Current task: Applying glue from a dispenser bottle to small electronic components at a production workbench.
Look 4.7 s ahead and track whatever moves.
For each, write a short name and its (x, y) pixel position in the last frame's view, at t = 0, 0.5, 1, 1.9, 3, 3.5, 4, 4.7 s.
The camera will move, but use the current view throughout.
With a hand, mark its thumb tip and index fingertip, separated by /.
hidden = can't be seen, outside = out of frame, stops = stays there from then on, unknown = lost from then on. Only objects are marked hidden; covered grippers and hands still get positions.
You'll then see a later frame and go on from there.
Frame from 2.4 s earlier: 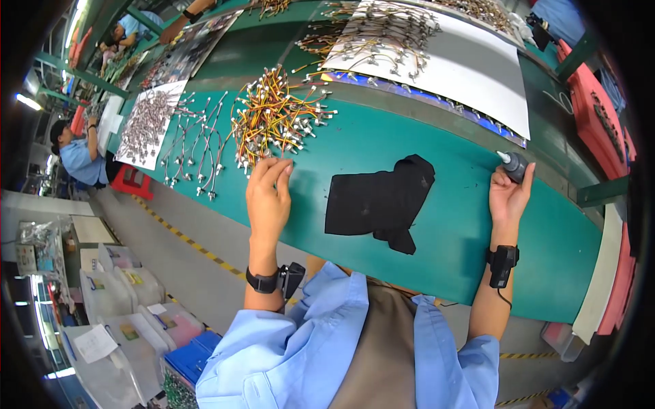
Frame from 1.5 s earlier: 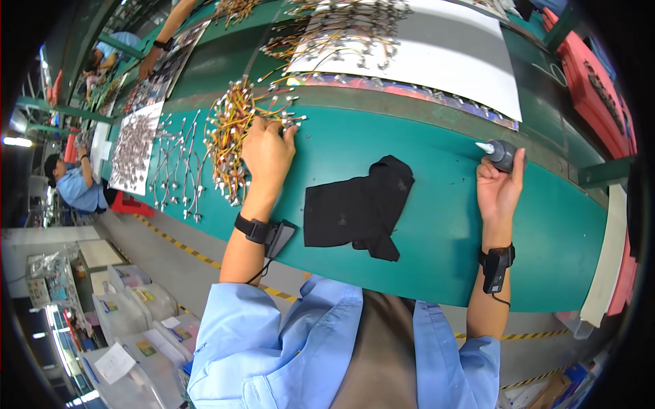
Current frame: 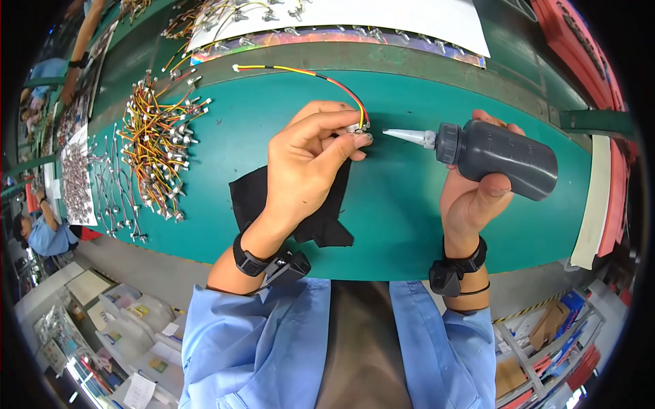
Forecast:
dark grey glue bottle with white nozzle: (491, 155) (485, 157) (484, 158) (486, 156) (488, 118) (480, 115) (475, 111) (478, 107)
small metal component with red-yellow wires: (327, 81) (337, 80) (337, 80) (339, 80) (349, 83) outside outside hidden
left hand: (353, 137)/(360, 116) (358, 143)/(368, 123) (359, 144)/(371, 126) (363, 147)/(369, 125) (358, 142)/(357, 117) (268, 1)/outside outside outside
right hand: (507, 190)/(509, 113) (490, 195)/(503, 114) (487, 194)/(502, 115) (488, 192)/(503, 114) (512, 126)/(488, 98) (503, 114)/(480, 107) (496, 111)/(470, 103) (499, 102)/(482, 102)

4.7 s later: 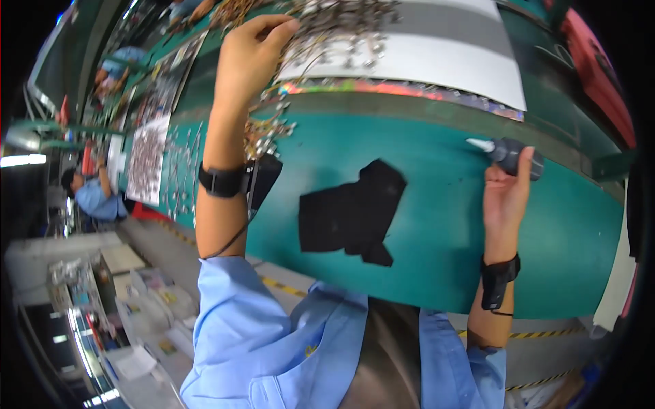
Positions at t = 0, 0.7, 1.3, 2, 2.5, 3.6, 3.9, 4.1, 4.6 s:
dark grey glue bottle with white nozzle: (512, 156) (508, 153) (508, 160) (507, 182) (502, 192) (504, 190) (505, 190) (503, 185) (509, 161)
small metal component with red-yellow wires: hidden hidden (258, 175) (408, 118) (406, 126) (406, 127) (405, 125) (405, 125) (399, 133)
left hand: (293, 29)/(288, 29) (246, 206)/(239, 201) (256, 182)/(258, 171) (406, 173)/(406, 160) (409, 182)/(408, 169) (409, 185)/(408, 171) (409, 186)/(408, 173) (409, 184)/(408, 171) (392, 180)/(400, 164)
right hand: (529, 151)/(515, 152) (529, 147)/(514, 146) (532, 156)/(512, 145) (519, 196)/(516, 152) (501, 217)/(518, 158) (501, 212)/(516, 158) (501, 210)/(516, 157) (502, 200)/(515, 154) (531, 156)/(510, 160)

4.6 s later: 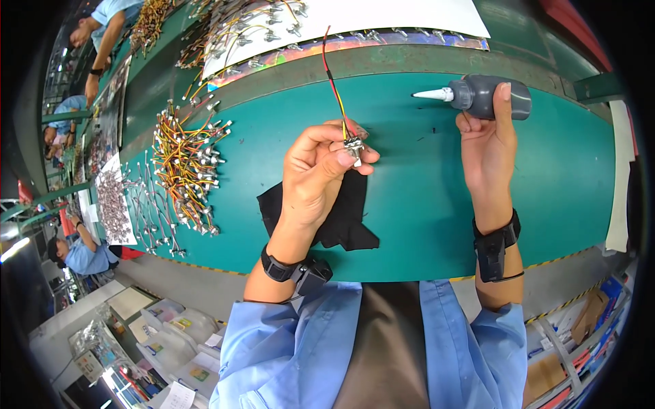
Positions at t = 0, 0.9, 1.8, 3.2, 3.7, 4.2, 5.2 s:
small metal component with red-yellow wires: (337, 95) outside hidden hidden hidden hidden hidden
small metal component with red-yellow wires: hidden hidden hidden (194, 216) (121, 190) (118, 128) (272, 113)
left hand: (344, 153)/(349, 132) outside outside (200, 230)/(196, 224) (140, 240)/(132, 227) (143, 204)/(121, 188) (275, 131)/(275, 106)

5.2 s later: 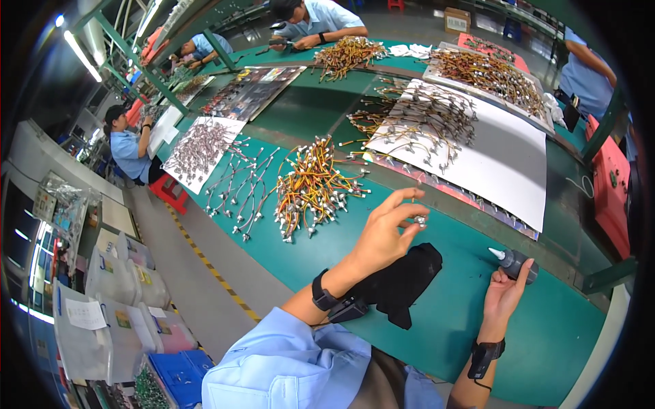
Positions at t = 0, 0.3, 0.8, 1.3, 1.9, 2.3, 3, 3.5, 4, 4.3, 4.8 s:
dark grey glue bottle with white nozzle: (516, 265) (517, 267) (516, 264) (506, 278) (502, 278) (501, 278) (503, 276) (504, 275) (517, 265) (523, 266) (525, 268)
small metal component with red-yellow wires: (420, 213) (423, 207) (440, 221) (451, 227) (449, 228) (450, 228) (452, 229) (453, 228) (453, 221) (452, 208) (428, 100)
left hand: (413, 223)/(425, 211) (424, 231)/(429, 216) (425, 254)/(431, 241) (438, 263)/(444, 254) (439, 266)/(445, 258) (439, 267)/(445, 258) (437, 268)/(444, 258) (436, 267)/(444, 257) (437, 264)/(442, 253) (434, 253)/(438, 243) (433, 138)/(428, 128)
right hand: (533, 262)/(519, 259) (534, 262)/(522, 258) (533, 265)/(521, 255) (514, 290)/(521, 259) (498, 293)/(518, 260) (498, 292)/(518, 260) (498, 289)/(516, 260) (500, 286)/(517, 259) (525, 265)/(515, 262) (538, 264)/(524, 268) (537, 268)/(522, 268)

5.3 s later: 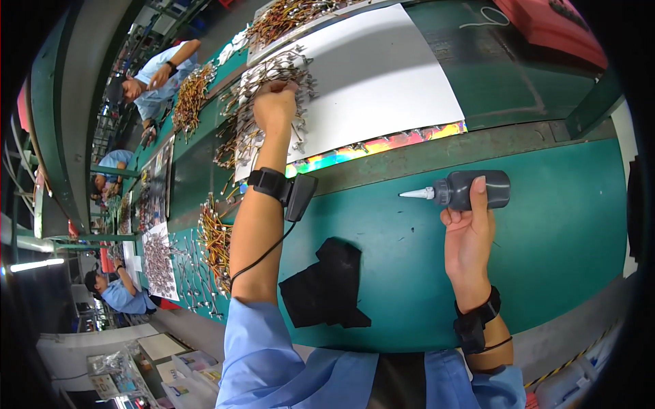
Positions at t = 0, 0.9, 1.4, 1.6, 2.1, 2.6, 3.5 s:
dark grey glue bottle with white nozzle: (460, 201) (466, 191) (516, 168) (532, 152) (527, 155) (529, 169) (529, 169)
left hand: (293, 85)/(284, 86) (278, 121)/(268, 113) (254, 285)/(263, 279) (267, 295)/(276, 290) (283, 290)/(281, 286) (276, 289)/(277, 284) (262, 300)/(266, 297)

